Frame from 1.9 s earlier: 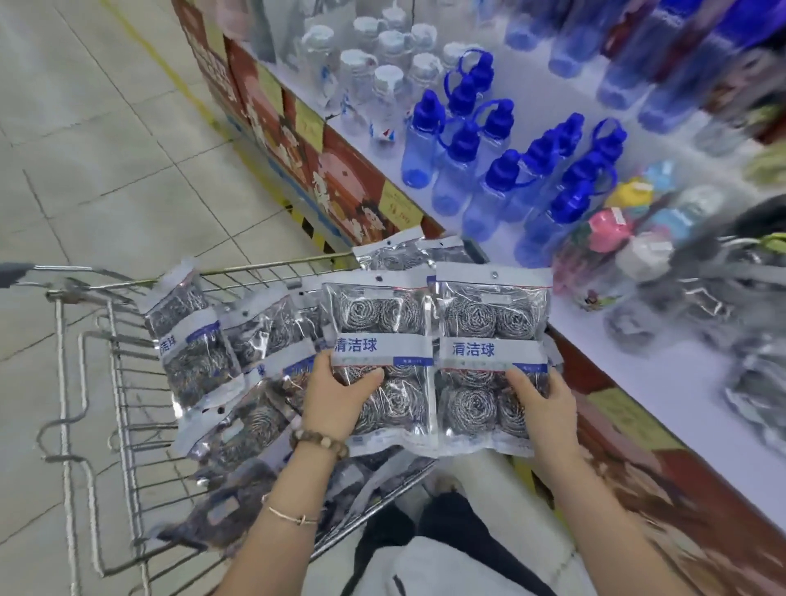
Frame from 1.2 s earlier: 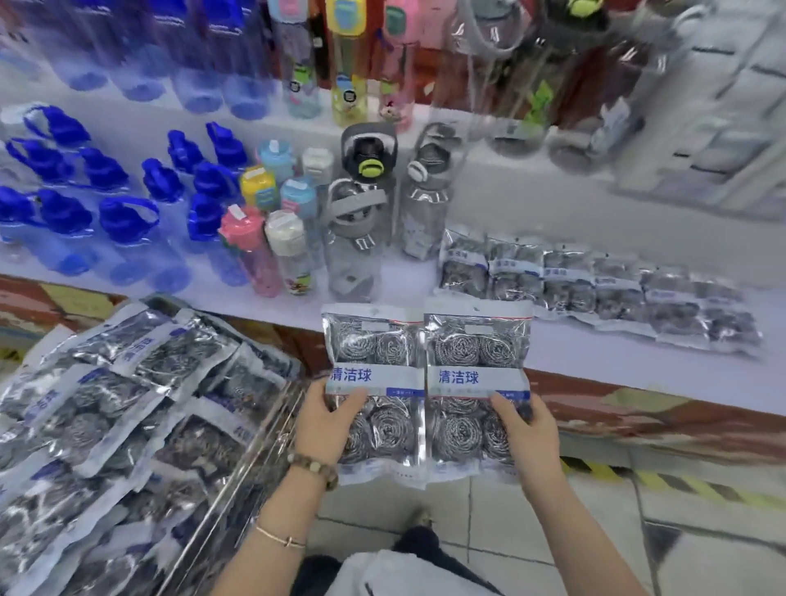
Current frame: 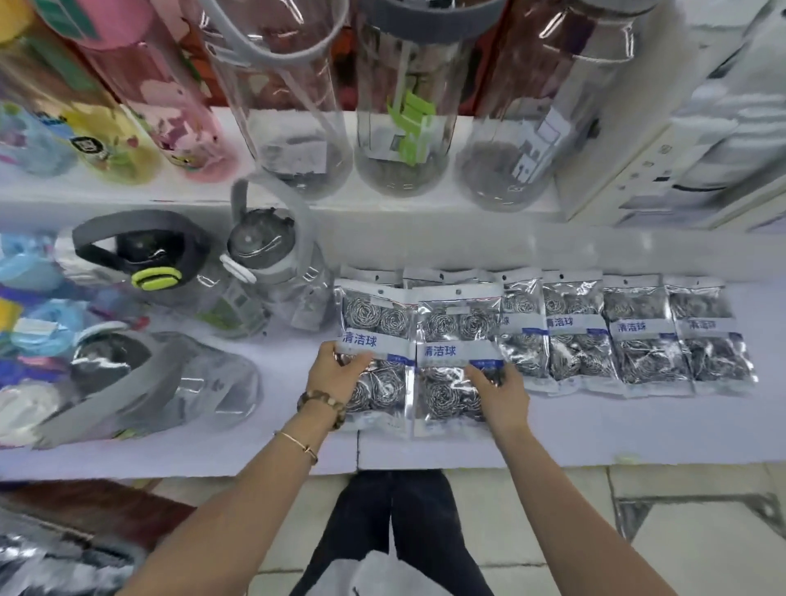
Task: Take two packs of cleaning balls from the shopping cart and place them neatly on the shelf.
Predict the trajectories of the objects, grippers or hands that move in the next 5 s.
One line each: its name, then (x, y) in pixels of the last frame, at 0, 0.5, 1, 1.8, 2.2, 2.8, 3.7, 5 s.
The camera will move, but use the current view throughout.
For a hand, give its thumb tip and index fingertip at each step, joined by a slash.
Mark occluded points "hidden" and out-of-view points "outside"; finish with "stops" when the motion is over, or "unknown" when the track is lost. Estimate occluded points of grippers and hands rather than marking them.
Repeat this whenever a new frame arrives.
silver pack of cleaning balls: (375, 353) (380, 328) stops
silver pack of cleaning balls: (458, 358) (459, 325) (460, 322) (452, 318) stops
left hand: (371, 349)/(349, 347) (377, 326)/(356, 331) (412, 358)/(389, 312) (389, 346)/(376, 318) (314, 429)/(284, 407) outside outside outside
right hand: (469, 364)/(486, 363) (469, 329)/(484, 334) (437, 354)/(460, 314) (442, 355)/(445, 313) (371, 394)/(352, 365) outside outside outside

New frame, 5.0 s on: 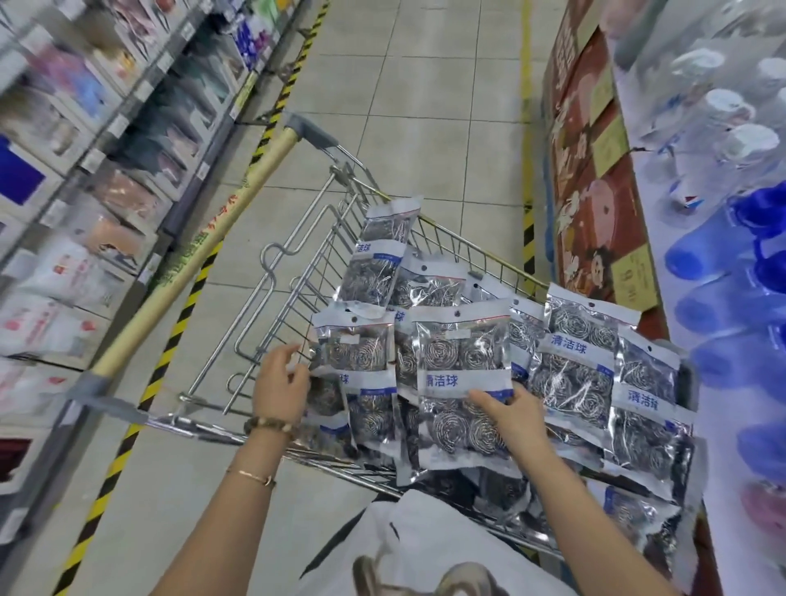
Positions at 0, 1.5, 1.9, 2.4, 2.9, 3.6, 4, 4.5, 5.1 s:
silver pack of cleaning balls: (362, 379) (386, 356) (431, 376) (519, 467) outside outside outside outside outside
silver pack of cleaning balls: (464, 387) (484, 376) (537, 427) outside outside outside hidden outside outside
left hand: (302, 358)/(300, 342) (376, 322)/(359, 348) (428, 338)/(402, 332) (553, 445)/(502, 407) outside outside outside outside outside
right hand: (467, 389)/(479, 386) (485, 377)/(504, 369) (553, 418)/(595, 430) outside outside unknown

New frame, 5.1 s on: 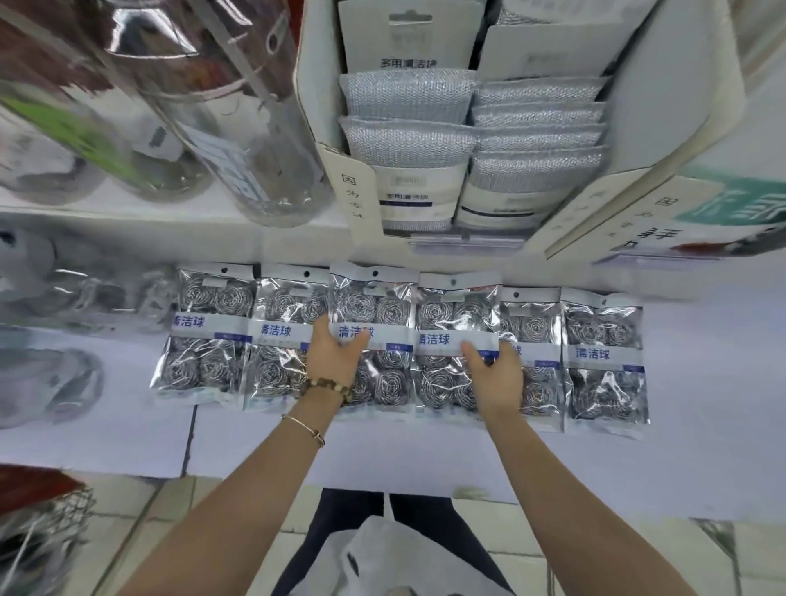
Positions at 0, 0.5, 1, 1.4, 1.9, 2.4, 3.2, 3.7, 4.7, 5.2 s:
left hand: (366, 331)/(328, 317) (402, 397)/(379, 331) (406, 392)/(382, 326) (400, 394)/(381, 332) (343, 422)/(322, 382) (147, 549)/(111, 518) outside outside outside outside
right hand: (464, 343)/(479, 351) (420, 398)/(440, 349) (426, 393)/(443, 339) (430, 391)/(442, 342) (408, 411)/(409, 365) (227, 509)/(217, 458) outside outside outside outside

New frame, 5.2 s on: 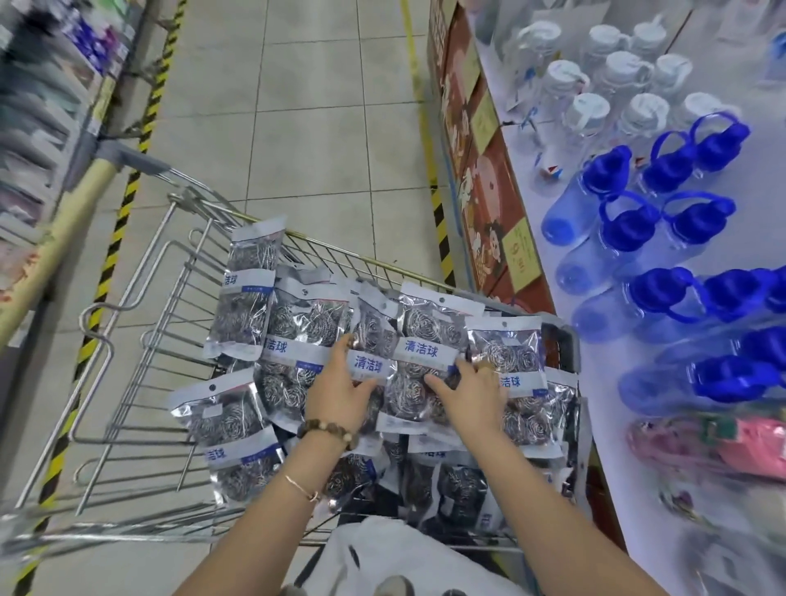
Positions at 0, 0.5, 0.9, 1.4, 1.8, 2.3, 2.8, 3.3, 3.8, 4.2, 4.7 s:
silver pack of cleaning balls: (368, 356) (328, 373) (323, 372) (419, 385) (534, 480) outside outside outside outside outside outside
silver pack of cleaning balls: (429, 356) (406, 368) (419, 367) (516, 446) (647, 595) outside outside outside outside outside outside
left hand: (378, 375)/(345, 332) (330, 380)/(292, 349) (321, 375)/(284, 346) (416, 365)/(385, 341) (552, 464)/(516, 407) outside outside outside outside outside outside
right hand: (428, 371)/(459, 355) (408, 382)/(423, 387) (423, 378)/(448, 372) (553, 451)/(564, 454) outside outside outside outside outside outside outside

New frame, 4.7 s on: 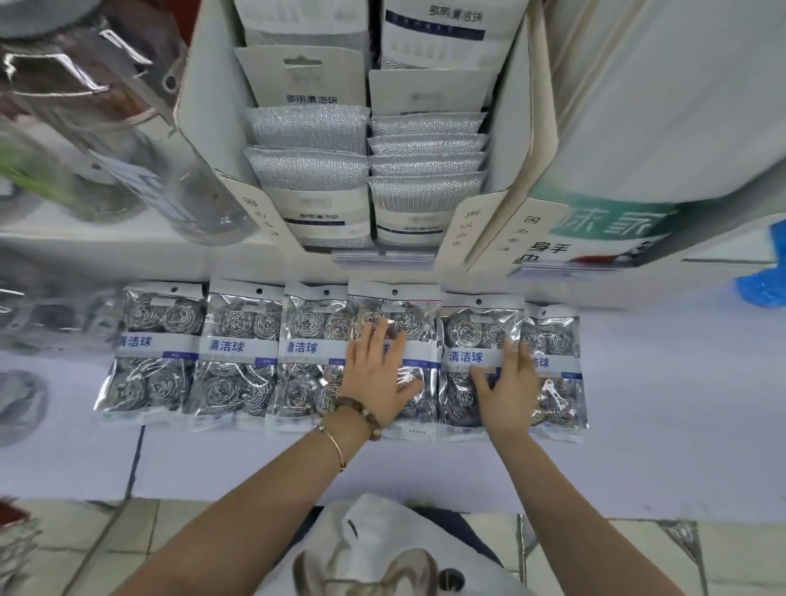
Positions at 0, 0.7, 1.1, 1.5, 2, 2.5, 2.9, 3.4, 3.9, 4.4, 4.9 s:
left hand: (423, 373)/(399, 324) (425, 375)/(406, 325) (364, 371)/(357, 340) (189, 449)/(172, 413) outside outside outside outside outside outside outside
right hand: (474, 365)/(505, 342) (450, 368)/(473, 332) (429, 372)/(439, 341) (245, 427)/(250, 382) outside outside outside outside outside outside outside

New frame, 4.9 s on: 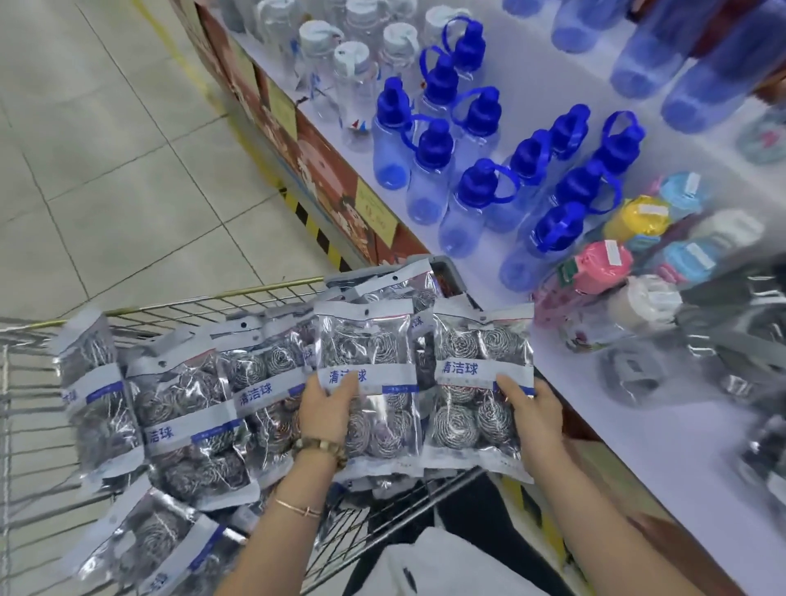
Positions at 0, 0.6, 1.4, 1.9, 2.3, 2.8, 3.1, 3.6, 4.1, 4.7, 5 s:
silver pack of cleaning balls: (367, 386) (568, 460) outside outside outside outside outside outside outside stops
silver pack of cleaning balls: (480, 385) (684, 526) outside outside outside outside outside outside outside stops
left hand: (355, 369)/(320, 358) (561, 425)/(541, 430) outside outside outside outside outside outside outside outside outside
right hand: (501, 376)/(506, 374) (714, 513)/(694, 517) outside outside outside outside outside outside outside outside outside

